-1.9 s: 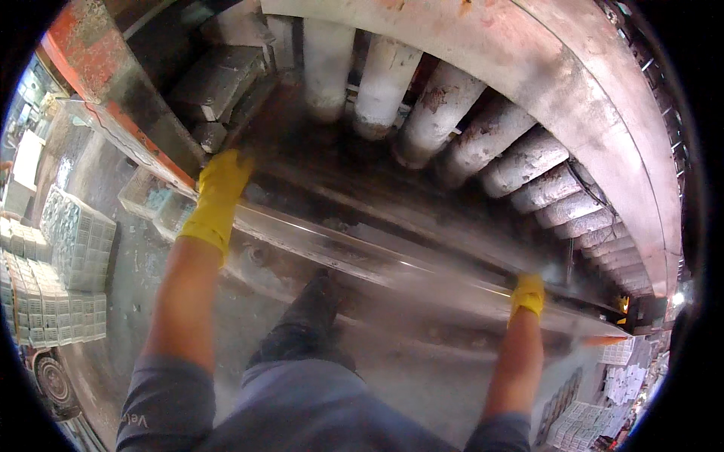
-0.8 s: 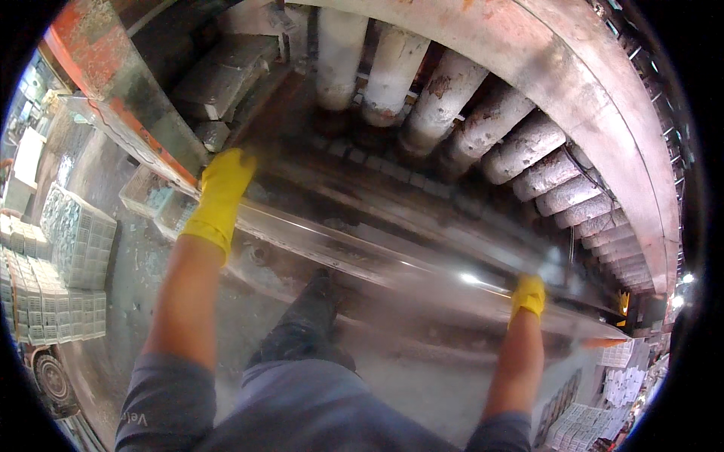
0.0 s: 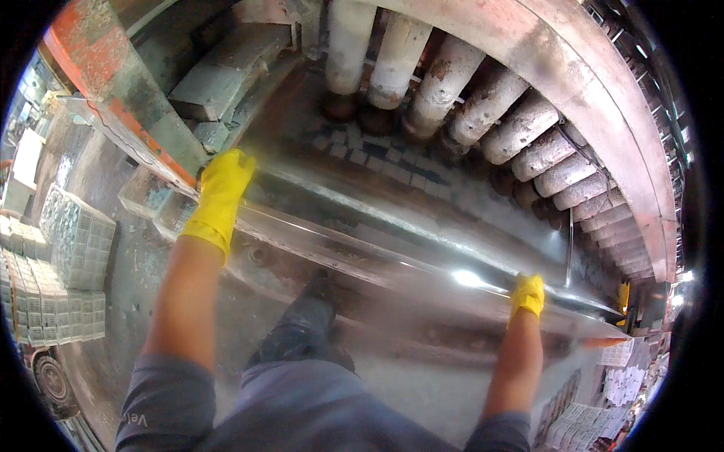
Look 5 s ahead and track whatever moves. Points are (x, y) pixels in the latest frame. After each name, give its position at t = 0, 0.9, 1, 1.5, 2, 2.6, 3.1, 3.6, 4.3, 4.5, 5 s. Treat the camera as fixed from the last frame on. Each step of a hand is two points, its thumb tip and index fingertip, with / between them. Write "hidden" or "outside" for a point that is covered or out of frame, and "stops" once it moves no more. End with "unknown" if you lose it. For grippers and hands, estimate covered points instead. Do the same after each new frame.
left hand: (250, 160)/(239, 157) (237, 187)/(226, 181) (237, 190)/(226, 184) (230, 199)/(220, 195) (243, 173)/(233, 170) (250, 164)/(238, 160) (257, 147)/(245, 144) (268, 129)/(255, 129) (274, 119)/(260, 121) (275, 122)/(260, 123) (260, 145)/(248, 143)
right hand: (517, 276)/(525, 279) (512, 301)/(520, 303) (511, 306)/(520, 308) (509, 312)/(517, 316) (516, 287)/(524, 293) (516, 280)/(524, 283) (520, 263)/(529, 267) (523, 251)/(530, 253) (527, 242)/(527, 238) (529, 247)/(528, 242) (519, 263)/(528, 265)

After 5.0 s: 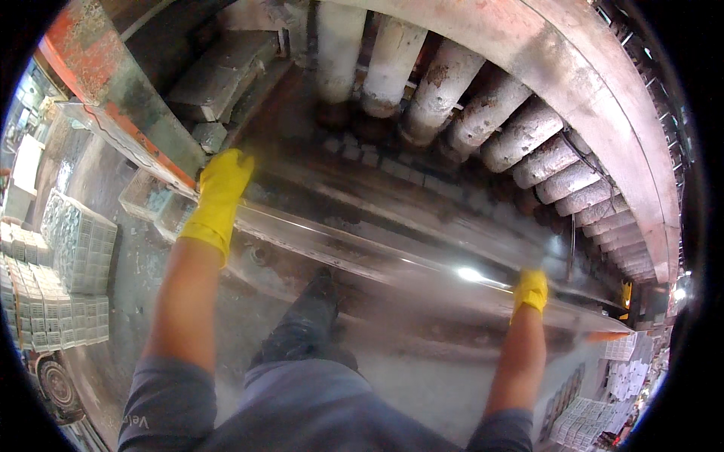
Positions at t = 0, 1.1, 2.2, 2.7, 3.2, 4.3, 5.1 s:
left hand: (248, 158)/(237, 156) (233, 188)/(223, 183) (226, 205)/(215, 200) (231, 190)/(221, 184) (242, 170)/(231, 167) (260, 139)/(247, 137) (260, 134)/(247, 135)
right hand: (519, 270)/(528, 272) (513, 296)/(523, 299) (511, 314)/(514, 317) (514, 296)/(522, 300) (518, 279)/(528, 283) (526, 258)/(528, 252) (523, 251)/(530, 251)

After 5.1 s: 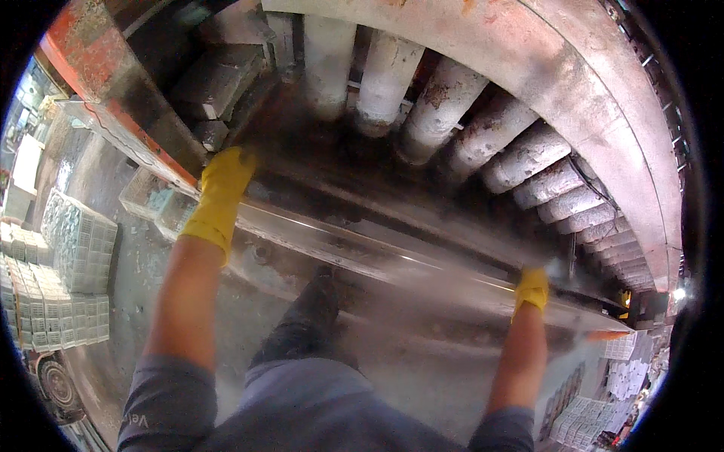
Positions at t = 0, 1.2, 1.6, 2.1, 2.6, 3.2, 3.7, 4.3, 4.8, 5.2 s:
left hand: (251, 155)/(239, 154) (226, 194)/(216, 192) (222, 195)/(215, 192) (217, 182)/(210, 178) (271, 221)/(266, 214) (268, 212)/(261, 203) (266, 216)/(256, 208) (268, 192)/(253, 184) (299, 254)/(293, 215) (275, 235)/(274, 186)
right hand: (522, 272)/(529, 272) (509, 310)/(515, 308) (505, 312)/(509, 314) (498, 311)/(505, 307) (503, 311)/(506, 309) (506, 317)/(512, 312) (503, 315)/(507, 307) (508, 294)/(512, 286) (512, 276)/(519, 279) (518, 270)/(525, 271)

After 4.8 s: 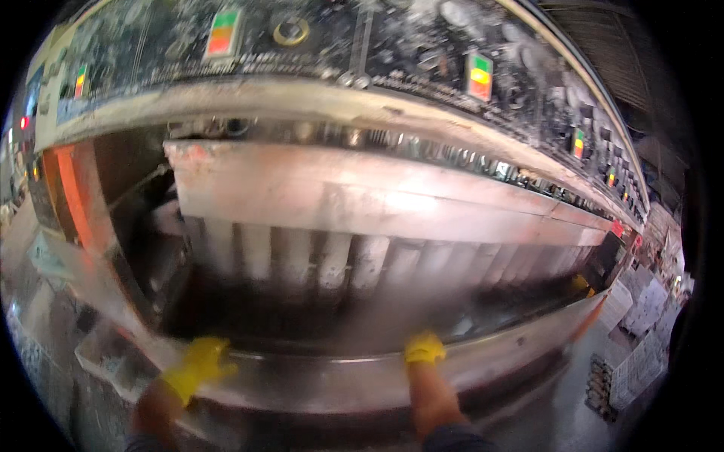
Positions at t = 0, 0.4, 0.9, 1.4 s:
left hand: (233, 362)/(224, 337) (214, 357)/(209, 326) (211, 348)/(205, 328) (214, 355)/(207, 332)
right hand: (413, 336)/(424, 336) (423, 334)/(432, 331) (413, 323)/(427, 321) (362, 330)/(375, 322)

